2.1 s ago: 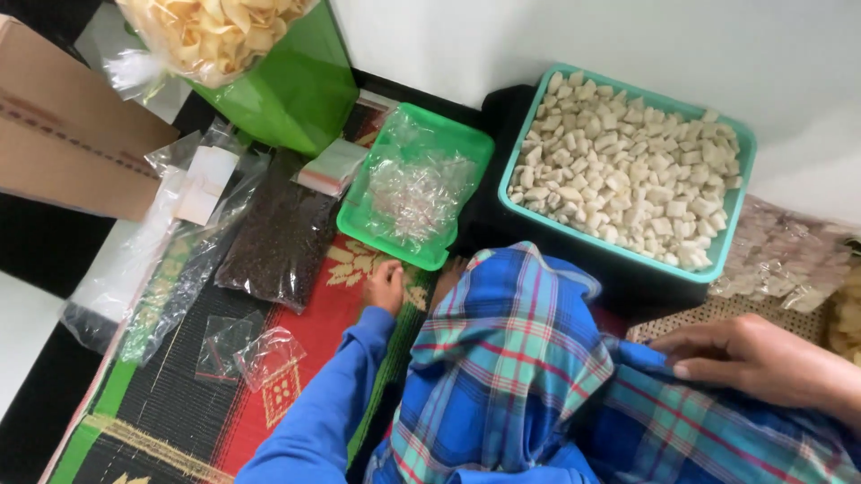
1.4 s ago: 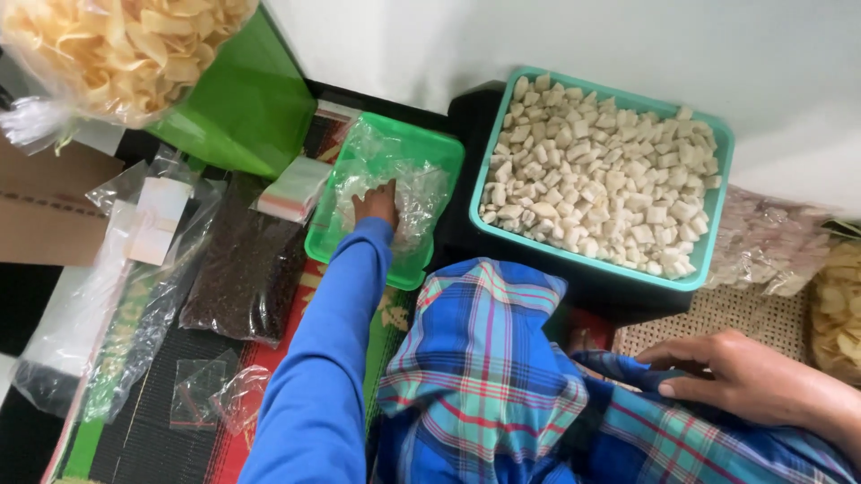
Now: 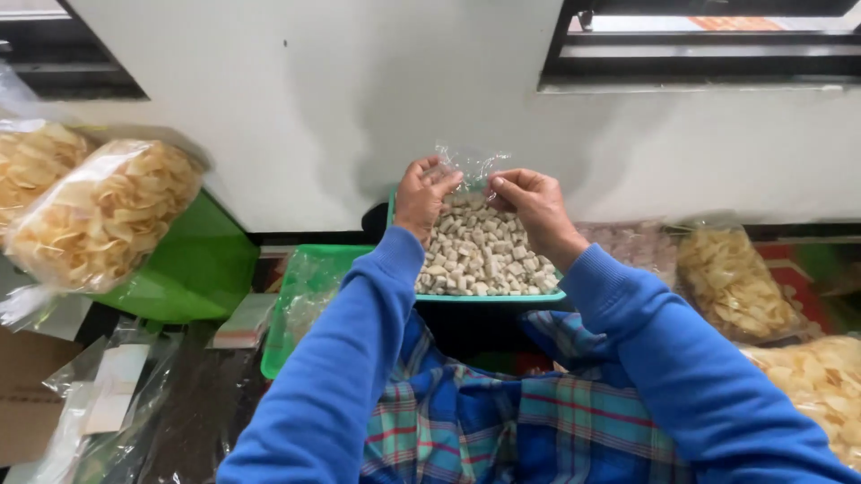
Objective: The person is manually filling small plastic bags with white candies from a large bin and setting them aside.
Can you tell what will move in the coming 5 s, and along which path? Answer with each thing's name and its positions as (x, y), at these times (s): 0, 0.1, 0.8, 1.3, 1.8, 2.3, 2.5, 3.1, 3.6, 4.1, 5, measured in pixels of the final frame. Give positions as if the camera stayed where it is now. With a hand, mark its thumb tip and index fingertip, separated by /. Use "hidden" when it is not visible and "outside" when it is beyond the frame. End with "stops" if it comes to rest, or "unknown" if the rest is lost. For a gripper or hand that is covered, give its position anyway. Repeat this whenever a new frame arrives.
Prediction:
small clear zip bag with red strip: (470, 172) (477, 189) (480, 237) (478, 239) (475, 241) (476, 240) (472, 245) (466, 239) (468, 236) (476, 242) (469, 245)
left hand: (462, 170)/(440, 158) (471, 169)/(439, 152) (482, 225)/(477, 225) (472, 227)/(472, 227) (475, 230)/(472, 229) (482, 237)/(478, 230) (478, 240)/(475, 234) (461, 237)/(453, 225) (475, 221)/(466, 226) (462, 232)/(462, 233) (460, 232)/(455, 235)
right hand: (495, 178)/(492, 176) (497, 192)/(493, 189) (487, 226)/(486, 226) (486, 218)/(482, 225) (484, 226)/(484, 225) (488, 217)/(486, 223) (481, 228)/(479, 226) (479, 233)/(477, 226) (473, 231)/(471, 225) (473, 233)/(476, 227) (477, 232)/(470, 235)

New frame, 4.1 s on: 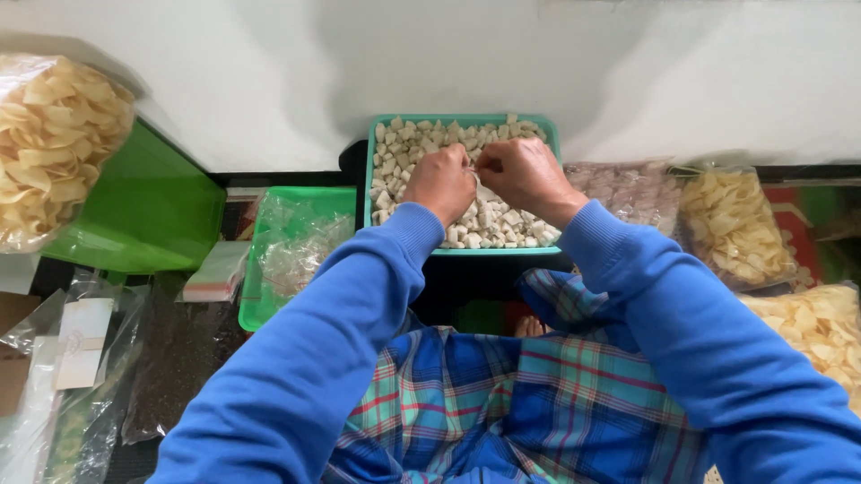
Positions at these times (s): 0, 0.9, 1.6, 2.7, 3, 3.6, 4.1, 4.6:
small clear zip bag with red strip: (479, 186) (471, 190) (465, 191) (460, 184) (461, 186) (463, 189) (464, 190) (456, 178)
left hand: (464, 175)/(463, 175) (461, 174)/(455, 178) (446, 168)/(444, 179) (445, 176)/(445, 180) (443, 175)/(447, 181) (446, 174)/(450, 180) (450, 172)/(451, 179) (431, 160)/(436, 171)
right hand: (476, 175)/(479, 169) (482, 175)/(474, 178) (484, 219)/(484, 206) (475, 174)/(458, 152) (471, 177)/(465, 170) (484, 202)/(459, 185) (486, 204)/(459, 190) (536, 221)/(546, 210)

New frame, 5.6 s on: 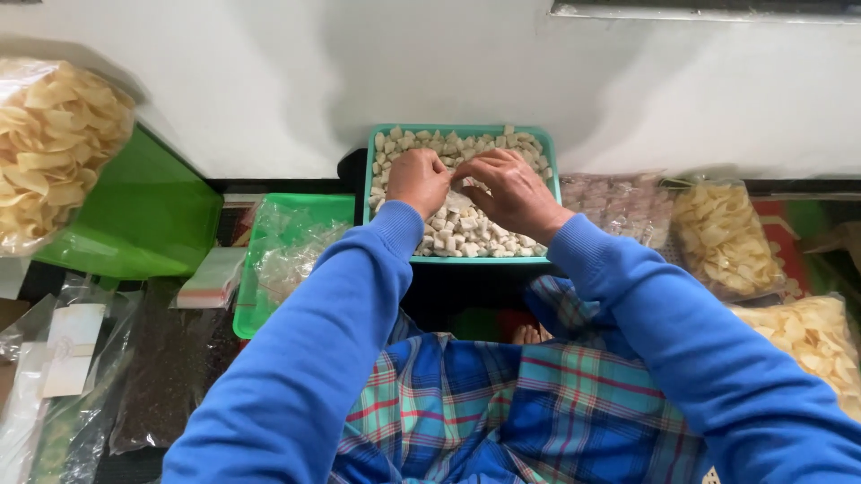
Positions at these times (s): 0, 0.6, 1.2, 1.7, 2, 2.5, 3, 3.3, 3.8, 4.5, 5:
small clear zip bag with red strip: (459, 196) (461, 198) (474, 184) (446, 188) (456, 196) (460, 196) (465, 196) (468, 198) (475, 199) (469, 190) (470, 184)
left hand: (443, 180)/(445, 186) (447, 179)/(448, 183) (448, 174)/(452, 172) (420, 170)/(429, 177) (431, 174)/(437, 185) (440, 179)/(443, 187) (447, 179)/(454, 188) (450, 180)/(456, 186) (456, 179)/(462, 185) (448, 172)/(452, 178) (444, 170)/(450, 175)
right hand: (465, 191)/(458, 180) (479, 192)/(468, 186) (481, 243)/(474, 221) (490, 221)/(485, 211) (487, 179)/(481, 162) (478, 185)/(471, 176) (477, 190)/(466, 186) (481, 209)/(462, 196) (486, 213)/(478, 201) (494, 247)/(500, 231) (491, 243)/(491, 237)

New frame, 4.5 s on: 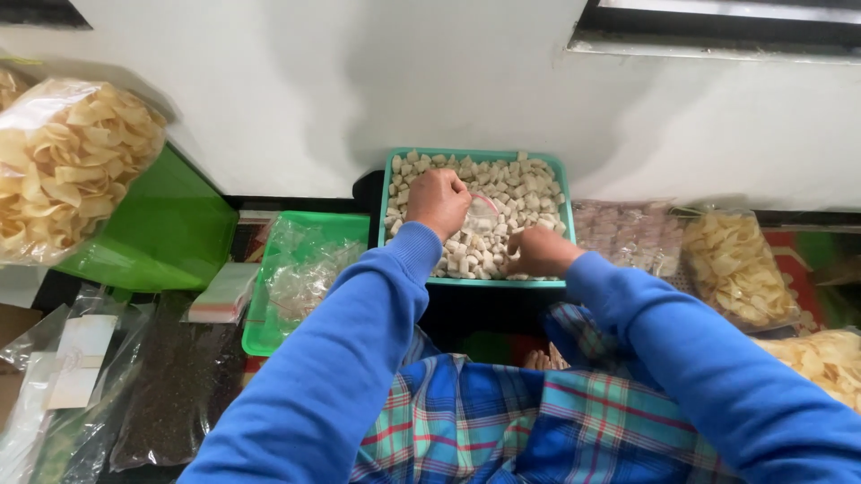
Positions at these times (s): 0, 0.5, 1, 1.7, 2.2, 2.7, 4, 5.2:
small clear zip bag with red strip: (482, 212) (482, 207) (481, 219) (484, 222) (488, 226) (488, 212) (481, 228) (490, 233)
left hand: (462, 195)/(465, 201) (458, 192)/(463, 197) (457, 200)/(464, 207) (464, 205)/(473, 212) (465, 203)/(474, 211) (461, 202)/(469, 206) (468, 207)/(472, 213) (476, 213)/(479, 220)
right hand: (505, 269)/(510, 253) (501, 265)/(501, 259) (513, 211)/(505, 192) (492, 209)/(487, 192) (486, 214)/(482, 194) (490, 278)/(486, 254) (490, 215)/(485, 210) (490, 241)/(479, 226)

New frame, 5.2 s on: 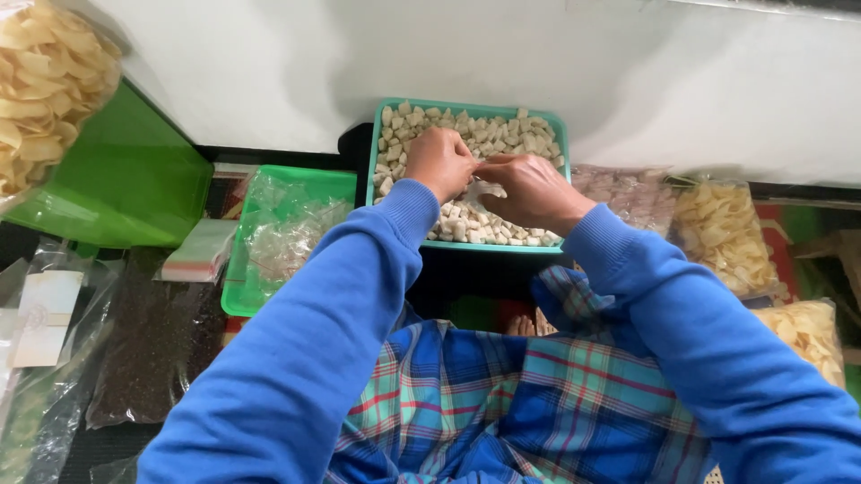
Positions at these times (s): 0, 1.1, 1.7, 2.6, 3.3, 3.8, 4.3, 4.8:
small clear zip bag with red strip: (484, 190) (474, 181) (473, 186) (479, 190) (487, 170) (489, 176) stops
left hand: (470, 168)/(473, 175) (452, 162)/(459, 171) (454, 168)/(460, 174) (463, 170)/(468, 172) (495, 178)/(483, 156) (488, 183)/(483, 164) (491, 167)/(486, 157) (488, 179)/(487, 161)
right hand: (484, 197)/(473, 181) (509, 205)/(512, 194) (515, 161)/(514, 157) (493, 184)/(489, 177) (502, 173)/(501, 171) (502, 170)/(507, 166) (522, 151)/(518, 149) (517, 210)/(521, 208)

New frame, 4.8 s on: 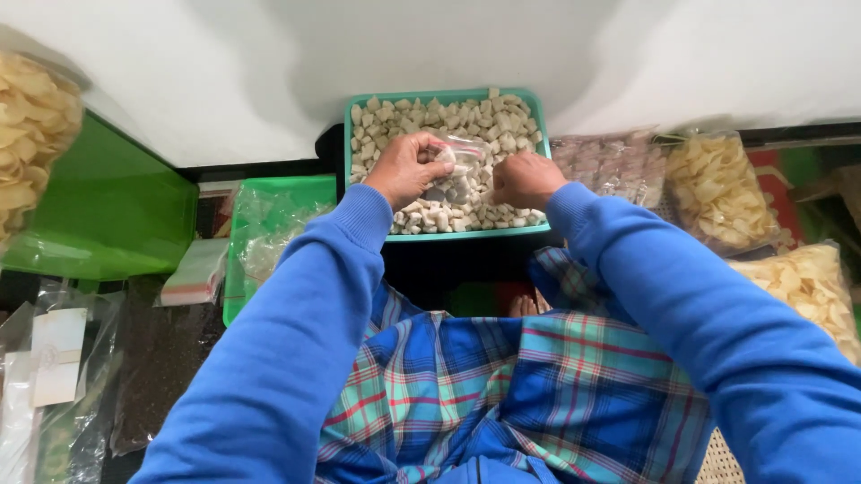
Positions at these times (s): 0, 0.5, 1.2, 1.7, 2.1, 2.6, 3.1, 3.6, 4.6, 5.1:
left hand: (454, 168)/(451, 150) (455, 170)/(445, 148) (455, 178)/(451, 159) (455, 182)/(456, 162) (455, 180)/(457, 158) (457, 169)/(458, 148) (458, 159)/(459, 149) (458, 158)/(460, 148) (454, 141)/(460, 142) (453, 135)/(456, 134)
right hand: (495, 194)/(498, 192) (502, 206)/(507, 202) (488, 151)/(481, 140) (484, 159)/(476, 150) (480, 151)/(468, 135) (477, 154)/(473, 152) (474, 160)/(471, 150) (473, 157)/(473, 151) (462, 149)/(462, 143) (462, 146)/(461, 139)

